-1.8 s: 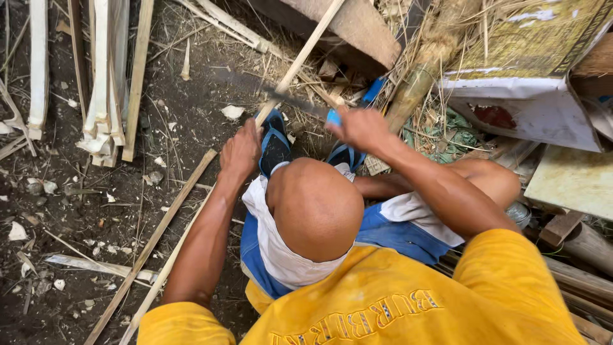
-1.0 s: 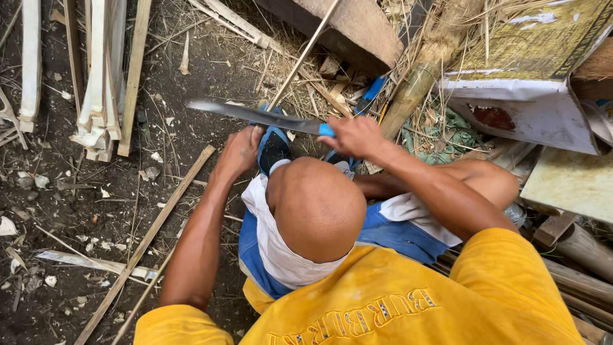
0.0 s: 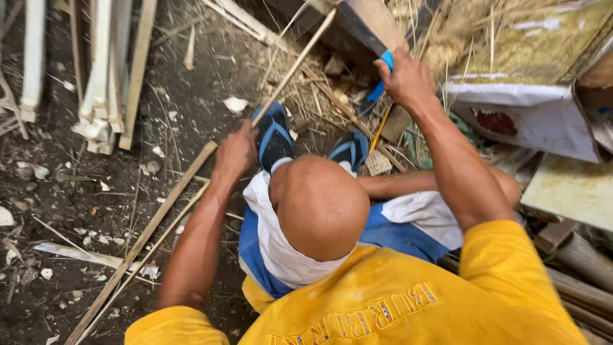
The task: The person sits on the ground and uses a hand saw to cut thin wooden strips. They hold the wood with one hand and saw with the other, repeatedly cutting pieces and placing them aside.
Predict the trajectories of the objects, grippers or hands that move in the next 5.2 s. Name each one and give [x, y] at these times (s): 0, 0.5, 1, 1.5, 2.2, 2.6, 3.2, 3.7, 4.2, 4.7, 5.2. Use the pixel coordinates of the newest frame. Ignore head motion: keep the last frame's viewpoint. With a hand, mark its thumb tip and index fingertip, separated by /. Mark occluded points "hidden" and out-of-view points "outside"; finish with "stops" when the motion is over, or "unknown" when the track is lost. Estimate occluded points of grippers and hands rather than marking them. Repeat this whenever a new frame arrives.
machete with blue handle: [362, 33] [399, 20] [344, 29] [340, 46] [431, 59] [370, 48] [306, 87] [299, 111] [272, 123] [372, 27] [402, 16]
thin tan bamboo strip: [234, 153] [215, 154] [165, 200] [82, 24] [274, 103] [271, 110] [291, 92] [275, 97] [277, 92] [271, 99] [263, 113]
left hand: [254, 122]/[250, 120] [243, 129]/[242, 118] [238, 104]/[240, 90] [180, 33]/[172, 26] [274, 118]/[265, 111] [261, 121]/[264, 117] [271, 130]/[263, 131] [237, 154]/[237, 165] [248, 136]/[244, 137] [244, 146]/[241, 151] [233, 160]/[219, 155]
right hand: [369, 71]/[387, 68] [397, 53]/[407, 61] [357, 67]/[373, 72] [363, 96]/[378, 101] [392, 85]/[379, 95] [379, 92]/[385, 95] [345, 111]/[357, 101] [357, 114]/[369, 100] [331, 133]/[345, 117] [373, 70]/[394, 72] [401, 60]/[424, 57]

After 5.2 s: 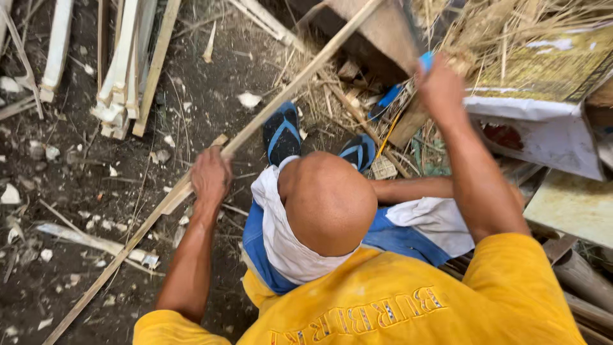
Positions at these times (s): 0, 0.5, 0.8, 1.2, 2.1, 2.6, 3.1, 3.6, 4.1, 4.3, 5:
machete with blue handle: [412, 27] [332, 74] [409, 30] [351, 62] [370, 46] [363, 53] [331, 88] [288, 117] [295, 106] [331, 65] [374, 48]
thin tan bamboo strip: [268, 109] [291, 93] [284, 99] [295, 84] [317, 68] [245, 133] [237, 141] [254, 131] [249, 125] [247, 134] [266, 111]
left hand: [235, 154]/[221, 148] [258, 134]/[249, 135] [243, 151]/[240, 149] [267, 130]/[265, 139] [316, 73]/[320, 69] [250, 133]/[248, 125] [241, 144]/[236, 146] [262, 131]/[258, 138] [246, 127]/[248, 127] [245, 134]/[244, 138] [296, 91]/[295, 75]
right hand: [408, 69]/[429, 68] [354, 116]/[371, 112] [401, 74]/[419, 79] [353, 106]/[370, 105] [377, 80]/[387, 90] [377, 83]/[395, 86] [365, 105]/[385, 99] [348, 127]/[363, 113] [341, 119]/[353, 111] [355, 100]/[372, 99] [375, 90]/[393, 89]

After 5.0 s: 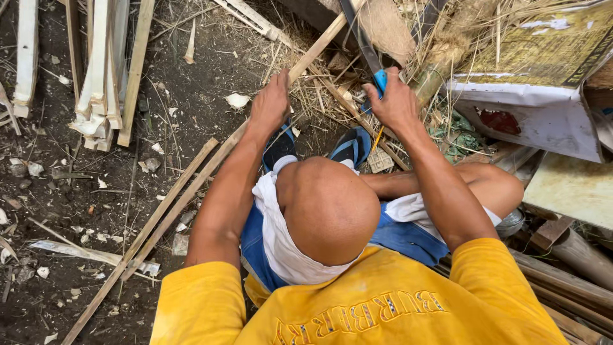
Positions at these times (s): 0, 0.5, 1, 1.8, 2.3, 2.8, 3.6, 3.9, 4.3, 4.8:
machete with blue handle: [362, 40] [378, 21] [420, 3] [268, 114] [270, 109] [403, 17] [334, 56] [328, 54] [348, 37] [310, 72]
thin tan bamboo strip: [257, 112] [222, 159] [215, 167] [232, 145] [247, 134] [219, 168] [242, 142] [244, 143] [240, 155] [244, 151]
left hand: [285, 90]/[283, 73] [239, 148]/[240, 132] [227, 160]/[224, 159] [253, 130]/[244, 131] [260, 119]/[262, 125] [231, 159]/[228, 160] [263, 116]/[266, 129] [264, 124]/[263, 135] [253, 148]/[253, 162] [258, 141]/[259, 157]
right hand: [366, 84]/[385, 81] [381, 57]/[397, 59] [409, 33]/[424, 37] [327, 132]/[336, 116] [334, 113]/[349, 104] [397, 54]/[414, 59] [365, 82]/[379, 79] [355, 84]/[369, 78] [373, 70]/[390, 67] [345, 116]/[361, 103]

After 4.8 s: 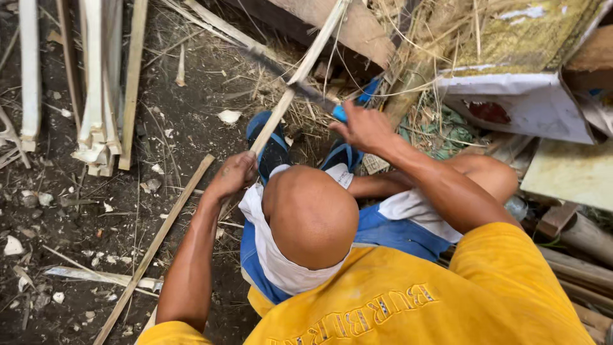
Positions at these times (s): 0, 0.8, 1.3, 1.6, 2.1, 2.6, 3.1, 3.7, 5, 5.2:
machete with blue handle: [299, 88] [300, 101] [349, 64] [351, 47] [426, 32] [372, 43] [353, 59] [364, 44] [327, 59] [293, 93]
thin tan bamboo strip: [241, 169] [240, 168] [235, 158] [226, 167] [225, 172] [227, 182] [233, 172] [231, 176] [188, 211] [136, 265]
left hand: [254, 158]/[256, 173] [245, 162]/[247, 176] [254, 139]/[248, 143] [247, 151]/[244, 153] [242, 160]/[235, 162] [239, 160]/[235, 160] [251, 153]/[241, 142] [248, 150]/[246, 153] [236, 145]/[230, 134] [214, 174]/[201, 162]
right hand: [335, 127]/[351, 113] [366, 104]/[383, 95] [358, 94]/[372, 93] [362, 85]/[382, 79] [406, 54]/[411, 65] [370, 72]/[387, 73] [365, 92]/[381, 91] [371, 78]/[390, 72] [350, 97]/[363, 103] [328, 123]/[341, 121]

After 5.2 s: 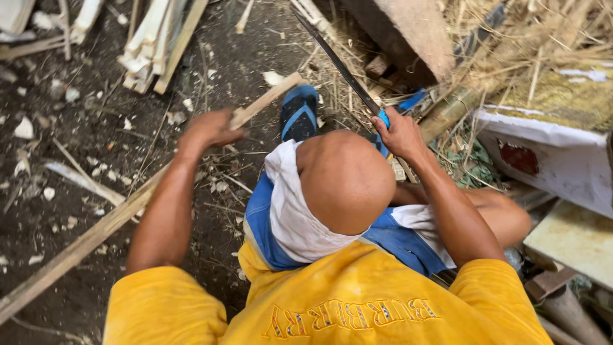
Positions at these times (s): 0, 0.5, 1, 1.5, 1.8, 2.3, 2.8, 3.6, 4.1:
machete with blue handle: [350, 79] [320, 64] [314, 80] [328, 84] [411, 55] [436, 48] [374, 60] [374, 46] [307, 96]
thick pale bamboo strip: hidden hidden [184, 19] [187, 11] [297, 77] [345, 75] [346, 66] [360, 64] [347, 69]
left hand: [246, 132]/[237, 117] [205, 127]/[194, 110] [186, 46]/[172, 24] [200, 44]/[178, 51] [283, 102]/[279, 103] [308, 106]/[307, 118] [307, 104]/[308, 116] [321, 100]/[321, 113] [299, 108]/[295, 122]
right hand: [373, 117]/[385, 120] [345, 111]/[356, 110] [338, 113]/[346, 112] [349, 122]/[358, 119] [391, 108]/[407, 99] [425, 97]/[434, 92] [395, 93]/[410, 89] [388, 87]/[401, 93] [380, 104]/[388, 94]

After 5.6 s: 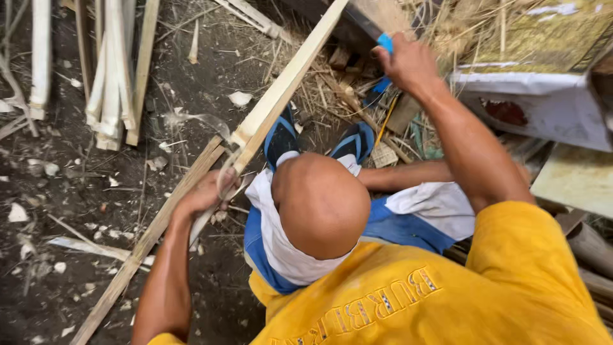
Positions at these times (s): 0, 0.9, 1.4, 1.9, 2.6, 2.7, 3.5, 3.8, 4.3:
machete with blue handle: [362, 21] [335, 24] [373, 21] [371, 18] [368, 23] [302, 76] [370, 23] [311, 65] [345, 28]
thick pale bamboo strip: [257, 139] [248, 144] [241, 158] [238, 141] [274, 113] [269, 115] [265, 126] [261, 124] [234, 155]
left hand: [232, 168]/[239, 186] [255, 152]/[263, 154] [227, 177]/[228, 172] [220, 172]/[211, 123] [295, 94]/[279, 91] [290, 100]/[274, 102] [287, 121]/[270, 102] [271, 122]/[262, 115] [246, 154]/[236, 150]
right hand: [375, 50]/[393, 46] [349, 76]/[366, 73] [378, 48]/[399, 47] [380, 59]/[399, 55] [369, 66]/[387, 58] [368, 59]/[386, 54] [383, 62]/[395, 56] [344, 100]/[355, 95] [373, 84]/[380, 72]

